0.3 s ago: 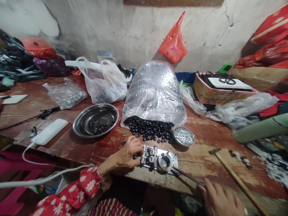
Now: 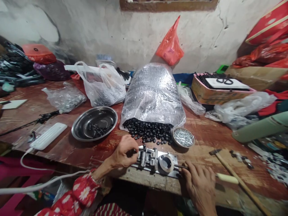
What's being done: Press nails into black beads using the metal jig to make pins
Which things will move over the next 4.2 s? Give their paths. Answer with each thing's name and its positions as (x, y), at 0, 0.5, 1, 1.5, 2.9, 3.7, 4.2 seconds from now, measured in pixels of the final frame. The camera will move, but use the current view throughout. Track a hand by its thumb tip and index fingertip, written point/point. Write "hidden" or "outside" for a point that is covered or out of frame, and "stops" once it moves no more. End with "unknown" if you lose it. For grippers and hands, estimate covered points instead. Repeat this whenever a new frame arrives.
metal jig lever with cream handle: (208, 174) (200, 160) stops
nail pin with black bead ends: (137, 151) (100, 131) hidden hidden hidden hidden hidden
left hand: (136, 153)/(137, 153) (105, 128)/(104, 128) (136, 139)/(137, 138) (135, 157)/(141, 155) (144, 146)/(145, 148) (157, 146)/(157, 147) (140, 148)/(143, 144)
right hand: (184, 170)/(186, 163) (173, 155)/(171, 153) (159, 141)/(159, 144) (156, 161)/(154, 158) (163, 150)/(159, 148) (160, 147)/(159, 145) (157, 147)/(155, 148)

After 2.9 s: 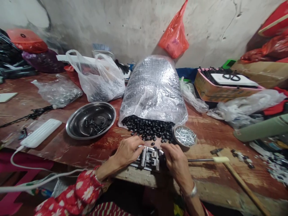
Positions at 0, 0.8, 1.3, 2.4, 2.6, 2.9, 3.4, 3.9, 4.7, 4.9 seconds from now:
left hand: (143, 146)/(145, 147) (157, 145)/(157, 146) (140, 147)/(143, 143) (134, 155)/(138, 152) (134, 156)/(137, 153) (133, 155)/(137, 153) (136, 150)/(141, 148) (136, 151)/(139, 149) (143, 141)/(146, 140) (143, 142)/(146, 141)
right hand: (164, 149)/(159, 148) (160, 146)/(159, 143) (158, 146)/(155, 147) (156, 163)/(156, 159) (154, 162)/(154, 160) (154, 161)/(153, 160) (152, 153)/(152, 151) (153, 153)/(152, 153) (156, 139)/(155, 140) (157, 140)/(155, 141)

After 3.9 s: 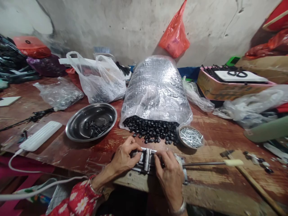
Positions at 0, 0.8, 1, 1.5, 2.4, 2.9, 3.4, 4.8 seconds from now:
left hand: (138, 153)/(142, 151) (146, 142)/(149, 142) (146, 143)/(149, 142) (140, 143)/(140, 143) unknown
right hand: (157, 155)/(156, 156) (160, 141)/(159, 141) (160, 142)/(159, 142) (165, 144)/(164, 145) unknown

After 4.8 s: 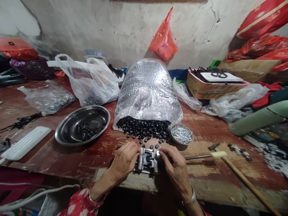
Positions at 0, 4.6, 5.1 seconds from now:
metal jig lever with cream handle: (202, 157) (204, 184) (203, 157)
nail pin with black bead ends: (148, 163) (141, 171) (145, 172)
left hand: (137, 152)/(139, 156) (136, 173)/(140, 170) (139, 181)/(144, 172)
right hand: (162, 152)/(159, 153) (211, 192)/(208, 175) (185, 167)/(186, 155)

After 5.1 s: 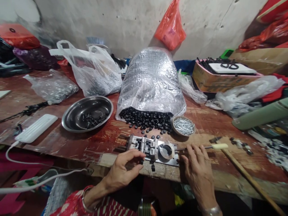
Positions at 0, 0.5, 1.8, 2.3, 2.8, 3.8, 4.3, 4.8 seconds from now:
nail pin with black bead ends: (146, 158) (149, 166) (141, 178) (144, 189) (137, 153) (146, 152) stops
left hand: (140, 165)/(145, 158) (145, 168)/(148, 164) (138, 180)/(137, 179) (135, 194)/(135, 195) (130, 158)/(133, 156) (138, 152)/(144, 150) (137, 153)/(143, 150) (136, 154)/(143, 151)
right hand: (184, 156)/(187, 146) (155, 173)/(152, 167) (150, 183)/(146, 177) unknown

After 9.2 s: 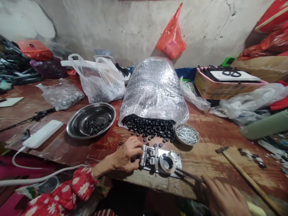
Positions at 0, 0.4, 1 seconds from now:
metal jig lever with cream handle: (209, 184) (207, 160) (207, 160)
nail pin with black bead ends: (147, 162) (138, 149) (105, 128)
left hand: (137, 159)/(140, 158) (136, 153)/(138, 153) (110, 128)/(110, 127)
right hand: (201, 184)/(198, 174) (181, 161)/(178, 155) (163, 143)/(161, 145)

